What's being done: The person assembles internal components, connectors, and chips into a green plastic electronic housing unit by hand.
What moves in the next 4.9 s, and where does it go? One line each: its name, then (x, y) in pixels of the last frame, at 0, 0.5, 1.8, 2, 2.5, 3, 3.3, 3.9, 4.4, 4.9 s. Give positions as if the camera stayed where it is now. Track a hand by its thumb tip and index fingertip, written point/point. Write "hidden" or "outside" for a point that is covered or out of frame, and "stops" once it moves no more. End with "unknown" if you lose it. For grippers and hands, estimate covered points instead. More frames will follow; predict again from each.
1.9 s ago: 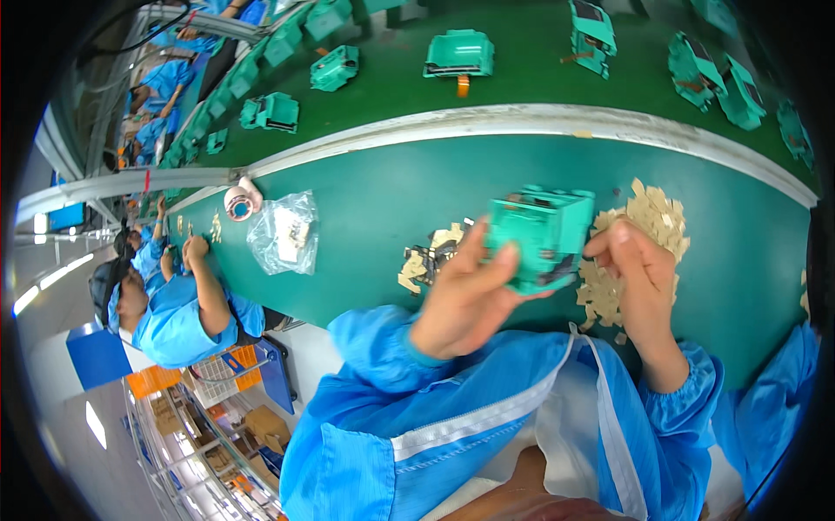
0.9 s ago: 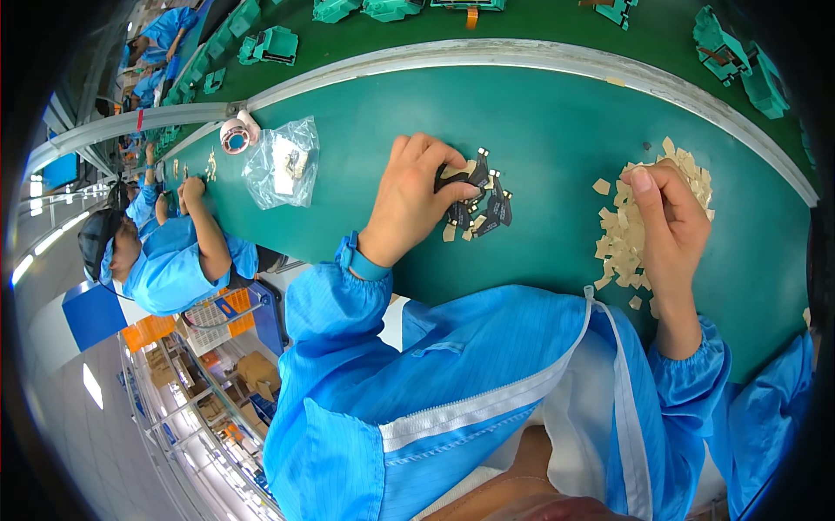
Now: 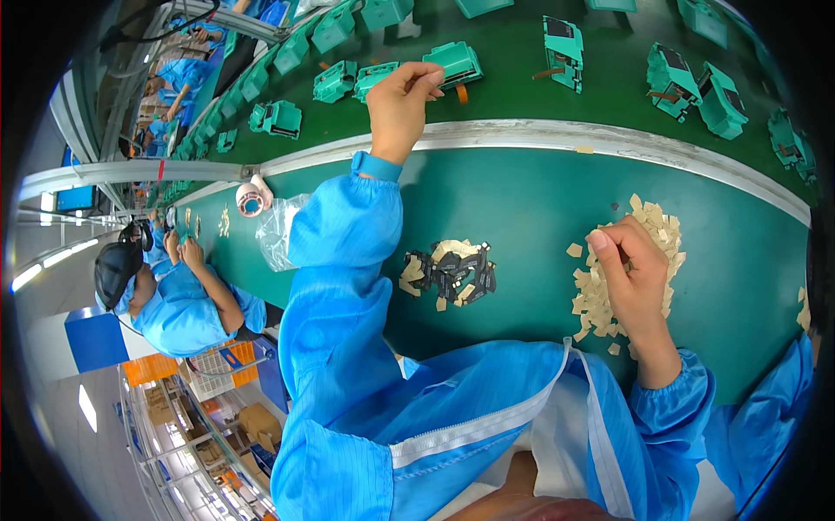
green plastic housing: (453, 64) (457, 61) (388, 82) stops
black flexible antenna strip: hidden hidden (445, 237) (479, 268) (551, 280) (563, 266) (568, 266) (563, 260) (566, 271) (558, 284)
left hand: (437, 77)/(436, 68) (441, 79)/(438, 79) (439, 245)/(439, 235) (523, 268)/(527, 250) (539, 270)/(555, 262) (542, 266)/(550, 258) (551, 270)/(557, 259) (543, 262)/(548, 247) (554, 273)/(562, 263) (548, 270)/(557, 273)
right hand: (594, 234)/(596, 239) (591, 238)/(595, 243) (580, 247)/(584, 246) (565, 265)/(558, 263) (567, 265)/(558, 267) (566, 273)/(569, 266) (573, 268)/(575, 256) (577, 294)/(584, 282) (584, 296)/(577, 266) (580, 294)/(574, 279)

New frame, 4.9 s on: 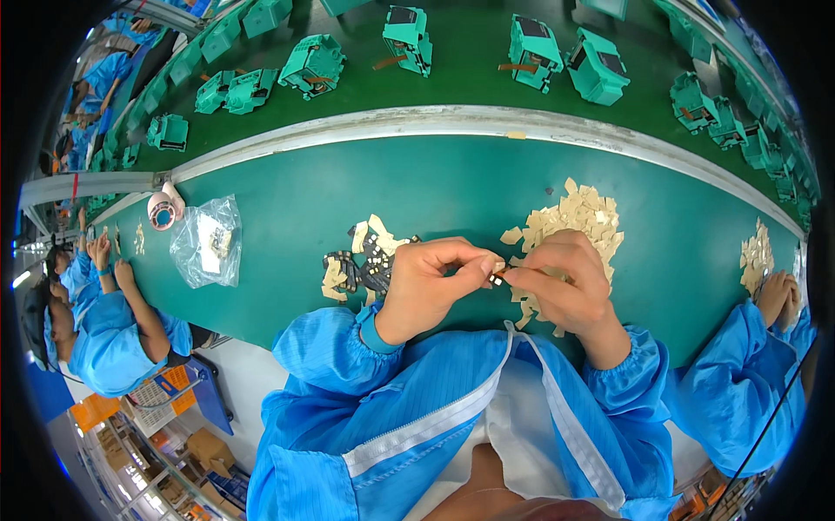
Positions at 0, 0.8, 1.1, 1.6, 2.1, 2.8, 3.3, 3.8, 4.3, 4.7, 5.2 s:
green plastic housing: (598, 68) (609, 104) (535, 201) (464, 217) (469, 218) (463, 211) (463, 213) (460, 209) (463, 209) stops
black flexible antenna strip: (497, 275) hidden hidden (581, 165) (583, 192) (536, 233) (537, 234) (544, 237) (537, 235) (537, 235) (529, 232)
left hand: (484, 261)/(494, 263) (503, 287)/(511, 234) (514, 283)/(448, 157) (454, 246)/(450, 185) (473, 239)/(480, 204) (486, 244)/(439, 189) (488, 242)/(444, 190) (486, 241)/(437, 187) (488, 242)/(438, 188) (489, 245)/(439, 190) (479, 240)/(452, 192)
right hand: (522, 283)/(516, 269) (642, 107)/(659, 91) (572, 181)/(551, 160) (568, 202)/(603, 149) (577, 201)/(606, 160) (523, 242)/(538, 224) (523, 242)/(540, 222) (528, 247)/(546, 227) (522, 242)/(540, 223) (523, 242)/(539, 221) (523, 239)/(529, 222)

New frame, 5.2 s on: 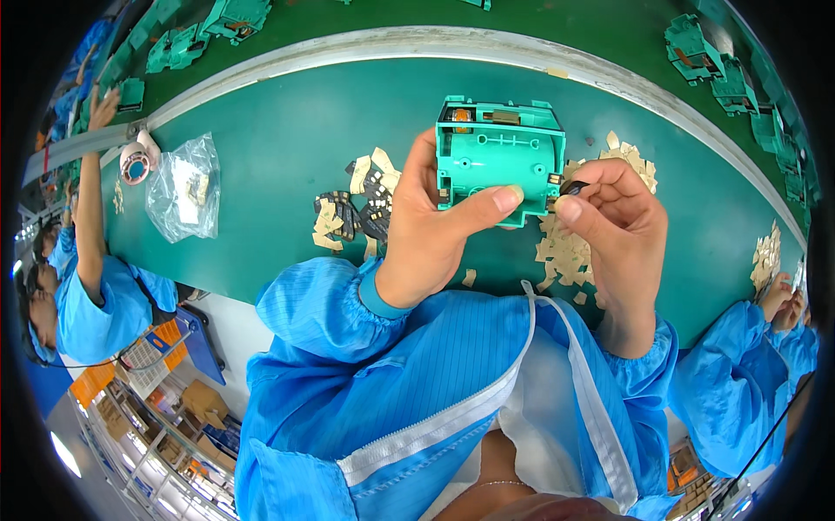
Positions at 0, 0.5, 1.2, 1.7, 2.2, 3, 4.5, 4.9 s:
green plastic housing: (500, 158) (504, 144) (566, 172) (566, 172) (549, 172) (537, 164) outside outside
black flexible antenna strip: (571, 189) (544, 193) (544, 209) (545, 209) (533, 205) (517, 201) hidden hidden
left hand: (514, 191)/(479, 129) (480, 171)/(493, 141) (491, 185)/(508, 143) (484, 180)/(509, 147) (488, 182)/(513, 148) (481, 183)/(505, 142) (442, 22)/outside (400, 192)/(396, 172)
right hand: (565, 196)/(571, 177) (579, 229)/(613, 158) (564, 211)/(577, 209) (564, 212)/(581, 209) unknown

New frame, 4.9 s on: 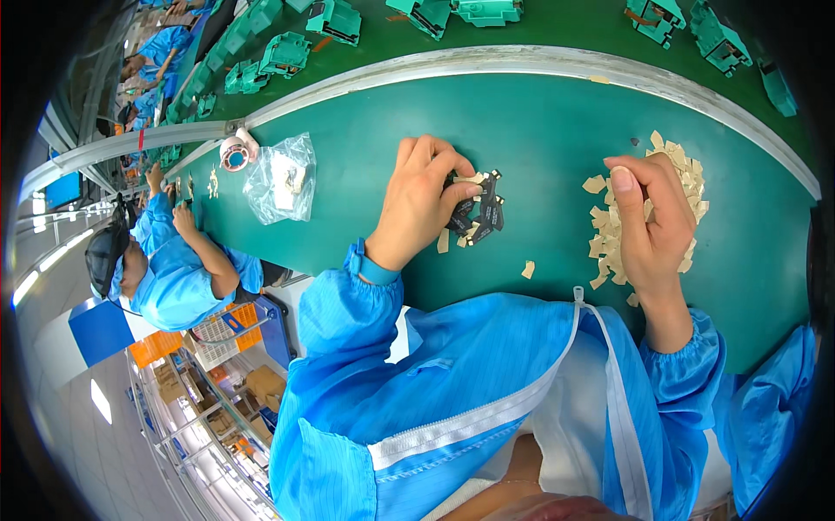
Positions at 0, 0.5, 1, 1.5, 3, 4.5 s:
black flexible antenna strip: hidden hidden (532, 220) (538, 212) (561, 212) (564, 211)
beige-backed flexible antenna strip: (467, 178) (510, 185) (528, 191) (434, 174) stops
left hand: (470, 189)/(465, 171) (495, 179)/(506, 159) (513, 196)/(519, 173) (511, 224)/(518, 191) (542, 211)/(554, 199) (547, 206)/(560, 209)
right hand: (613, 171)/(613, 165) (558, 201)/(558, 185) (548, 217)/(549, 214) (558, 212)/(546, 192) (567, 213)/(571, 199) (586, 242)/(582, 218)

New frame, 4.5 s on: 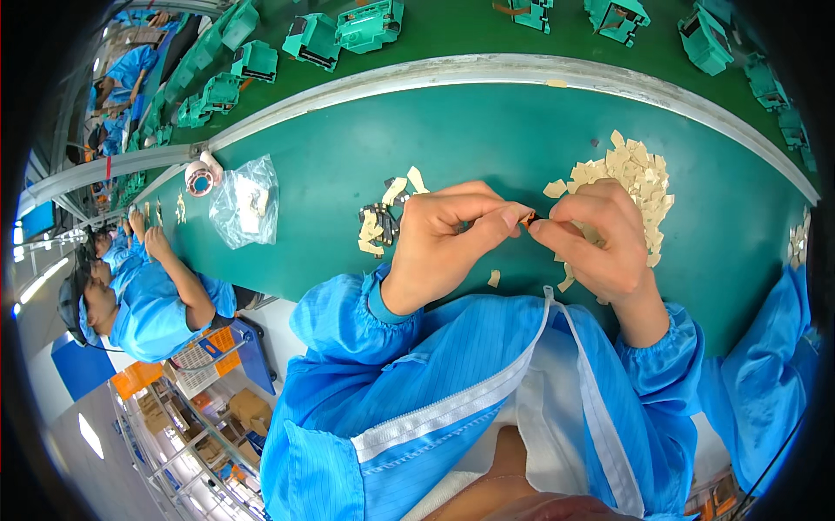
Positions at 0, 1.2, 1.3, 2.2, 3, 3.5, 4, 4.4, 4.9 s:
green plastic housing: (616, 16) (616, 16) (595, 2) (501, 153) (498, 157) (500, 150) (526, 160) stops
black flexible antenna strip: (527, 219) hidden hidden (591, 190) (576, 187) (549, 191) (536, 185) stops
left hand: (510, 216)/(523, 217) (543, 235)/(559, 209) (536, 223)/(561, 190) (524, 212)/(516, 154) (533, 220)/(492, 154) (499, 200)/(518, 167) (493, 189)/(525, 172) (489, 186)/(526, 174) unknown
right hand: (552, 247)/(546, 225) (583, 3)/outside (598, 1)/outside (579, 196)/(595, 181) (558, 193)/(581, 176) (565, 181)/(566, 170) (558, 183)/(564, 177) stops

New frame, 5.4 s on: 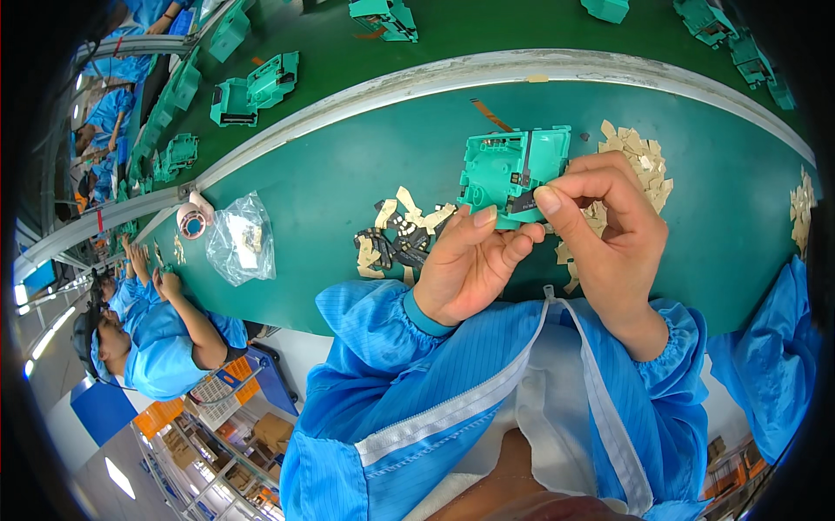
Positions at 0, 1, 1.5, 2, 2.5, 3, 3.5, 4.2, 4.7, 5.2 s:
green plastic housing: (514, 175) (520, 176) (450, 6) (420, 10) stops
black flexible antenna strip: hidden hidden hidden (414, 217) (479, 224) (496, 203) (521, 217) (526, 214) (533, 210) (540, 223)
left hand: (473, 207)/(516, 186) (488, 215)/(524, 186) (445, 234)/(443, 222) (407, 201)/(400, 190) (457, 219)/(450, 194) (495, 212)/(492, 194) (499, 215)/(513, 196) (513, 219)/(521, 200) (511, 217)/(514, 195) (524, 230)/(532, 222)
right hand: (543, 199)/(555, 190) (547, 186)/(548, 209) outside (531, 76)/(517, 58) (499, 235)/(497, 226) (518, 230)/(516, 217) (531, 222)/(524, 188) (539, 215)/(534, 199) (554, 239)/(564, 226) (564, 244)/(554, 222)

